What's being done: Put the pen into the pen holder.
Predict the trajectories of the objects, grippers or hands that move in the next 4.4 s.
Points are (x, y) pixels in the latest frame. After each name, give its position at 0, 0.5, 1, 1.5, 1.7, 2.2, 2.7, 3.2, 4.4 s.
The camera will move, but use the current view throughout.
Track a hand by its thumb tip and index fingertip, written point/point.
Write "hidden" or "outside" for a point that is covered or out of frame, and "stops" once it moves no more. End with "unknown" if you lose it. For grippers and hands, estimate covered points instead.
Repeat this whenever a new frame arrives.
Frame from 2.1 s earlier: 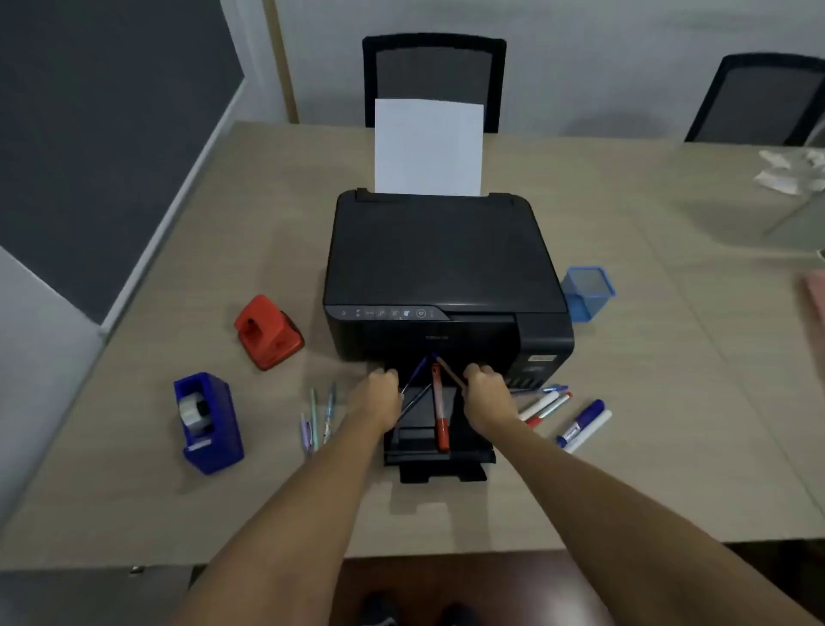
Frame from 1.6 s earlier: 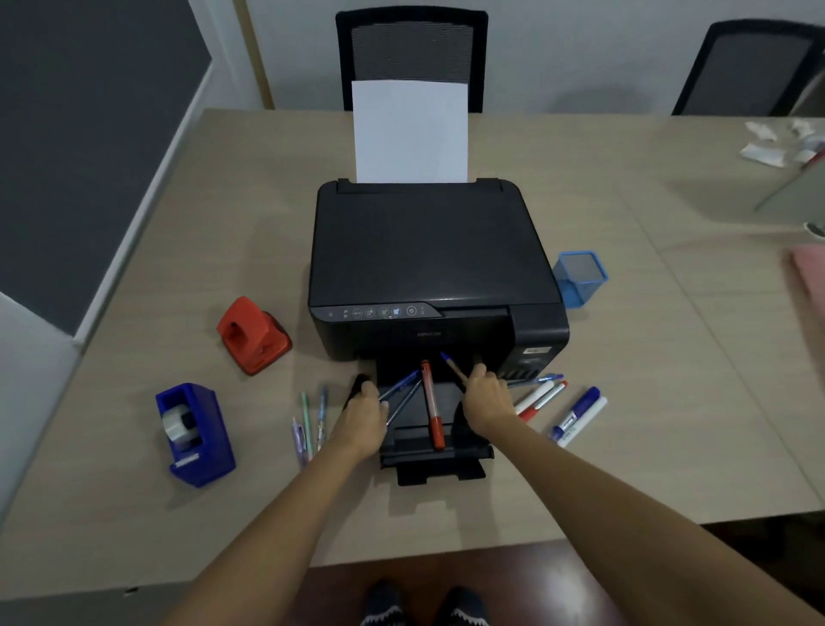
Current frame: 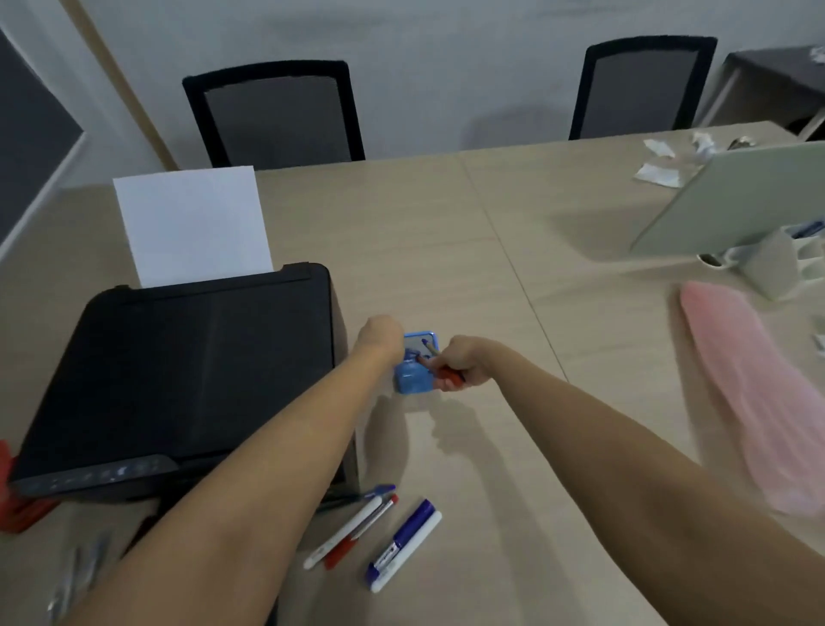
pair of dark blue pens: (412, 351) (411, 359) (396, 364) (396, 364) (396, 364) (396, 364) hidden hidden hidden
blue marker: (401, 540) (401, 540) (401, 540) (401, 540) (401, 540) (457, 500) (454, 303) (419, 337) (419, 337)
white marker: (407, 551) (407, 551) (407, 551) (415, 566) (457, 554) (479, 490) (484, 307) (457, 299) (417, 354)
red and white pen: (361, 532) (361, 532) (361, 532) (361, 532) (369, 535) (359, 467) (399, 340) hidden hidden
left hand: (393, 346)/(387, 342) (392, 351)/(393, 344) (365, 541)/(376, 544) (349, 558)/(352, 539) (336, 561)/(340, 543) (330, 468)/(322, 466) (379, 327)/(383, 326) (393, 353)/(392, 352) (313, 549)/(320, 525)
right hand: (422, 364)/(434, 370) (440, 349)/(444, 358) (458, 523)/(458, 528) (421, 543)/(423, 554) (449, 528)/(448, 534) (460, 474)/(465, 485) (467, 287)/(478, 292) (448, 293)/(446, 309) (398, 463)/(392, 455)

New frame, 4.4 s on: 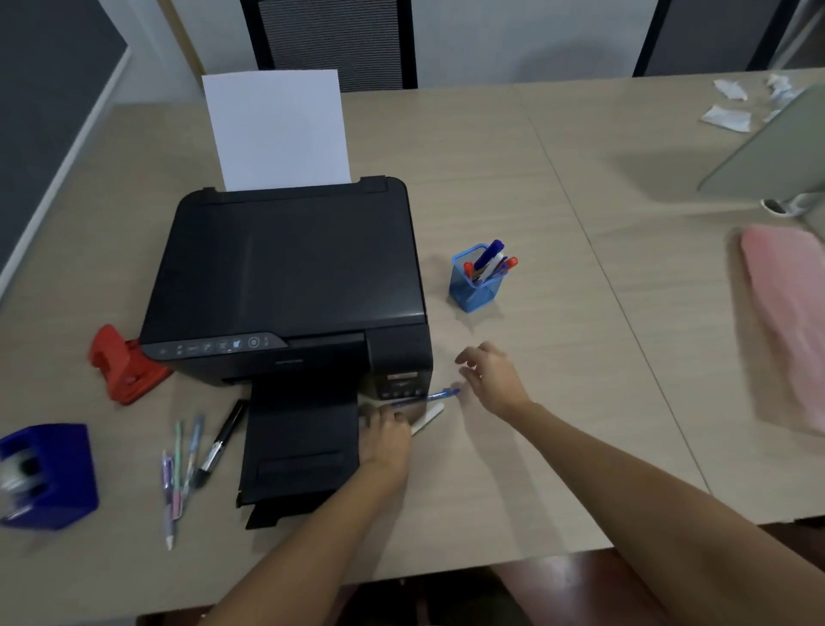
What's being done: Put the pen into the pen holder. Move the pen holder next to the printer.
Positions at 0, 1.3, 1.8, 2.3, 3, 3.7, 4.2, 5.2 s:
white pen: (424, 421) (465, 263) hidden hidden hidden hidden hidden hidden
blue ballpoint pen: (427, 398) (485, 270) hidden hidden hidden hidden hidden hidden
bunch of pastel pens: (173, 483) (173, 483) (173, 483) (173, 483) (170, 467) (170, 451) (74, 465) (463, 197)
black marker and light blue pen: (219, 443) (219, 443) (219, 443) (219, 443) (227, 439) (218, 427) (175, 429) (568, 240)
left hand: (389, 434)/(391, 418) (457, 257)/(458, 260) (377, 194)/(378, 165) (56, 407)/(70, 402) (140, 485)/(142, 480) (147, 477)/(152, 472) (72, 470)/(96, 451) (476, 195)/(474, 205)
right hand: (466, 368)/(459, 362) (498, 267)/(492, 268) (439, 171)/(435, 181) (98, 308)/(100, 311) (211, 458)/(234, 420) (190, 435)/(221, 436) (168, 455)/(193, 437) (562, 213)/(560, 242)

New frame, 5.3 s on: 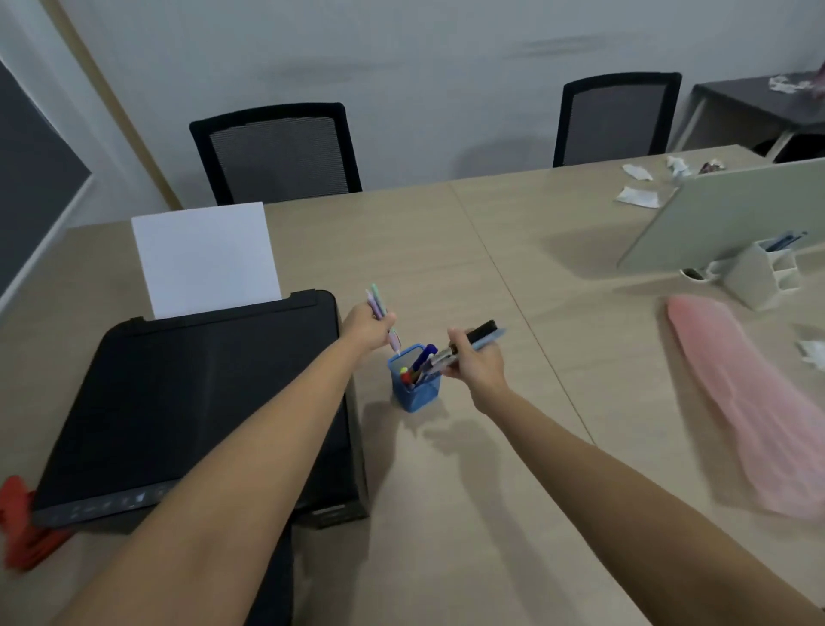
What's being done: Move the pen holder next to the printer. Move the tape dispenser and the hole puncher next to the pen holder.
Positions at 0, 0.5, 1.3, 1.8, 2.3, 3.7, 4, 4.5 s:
blue mesh pen holder: (414, 382) (414, 382) (420, 382) (416, 381) (400, 362) hidden hidden hidden
red hole puncher: (26, 529) (26, 529) (26, 529) (26, 529) (26, 529) (26, 529) (26, 529) outside
bunch of pastel pens: (383, 318) (399, 352) (413, 372) hidden hidden hidden hidden hidden
black marker and light blue pen: (464, 347) (437, 349) (422, 363) hidden hidden hidden hidden hidden
left hand: (390, 317)/(390, 327) (411, 360)/(403, 363) (413, 350)/(410, 345) (394, 375)/(415, 370) (394, 366)/(398, 355) outside outside outside
right hand: (447, 332)/(450, 349) (418, 351)/(435, 361) (431, 338)/(434, 333) (436, 368)/(419, 362) (420, 351)/(408, 358) outside outside/(38, 515) outside

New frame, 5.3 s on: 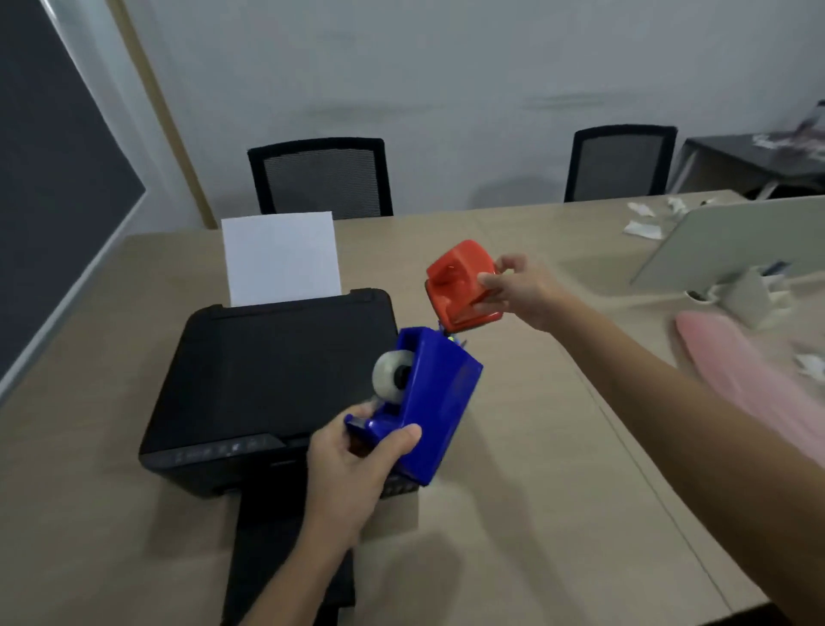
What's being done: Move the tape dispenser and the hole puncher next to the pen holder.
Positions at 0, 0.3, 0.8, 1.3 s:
blue tape dispenser: (420, 403) (516, 440) (461, 410) (461, 417)
red hole puncher: (463, 285) (530, 337) (504, 385) (497, 390)
left hand: (416, 438)/(401, 409) (522, 460)/(504, 455) (484, 430)/(449, 418) (485, 438)/(445, 426)
right hand: (477, 279)/(492, 270) (541, 332)/(548, 329) (511, 384)/(521, 381) (509, 392)/(515, 392)

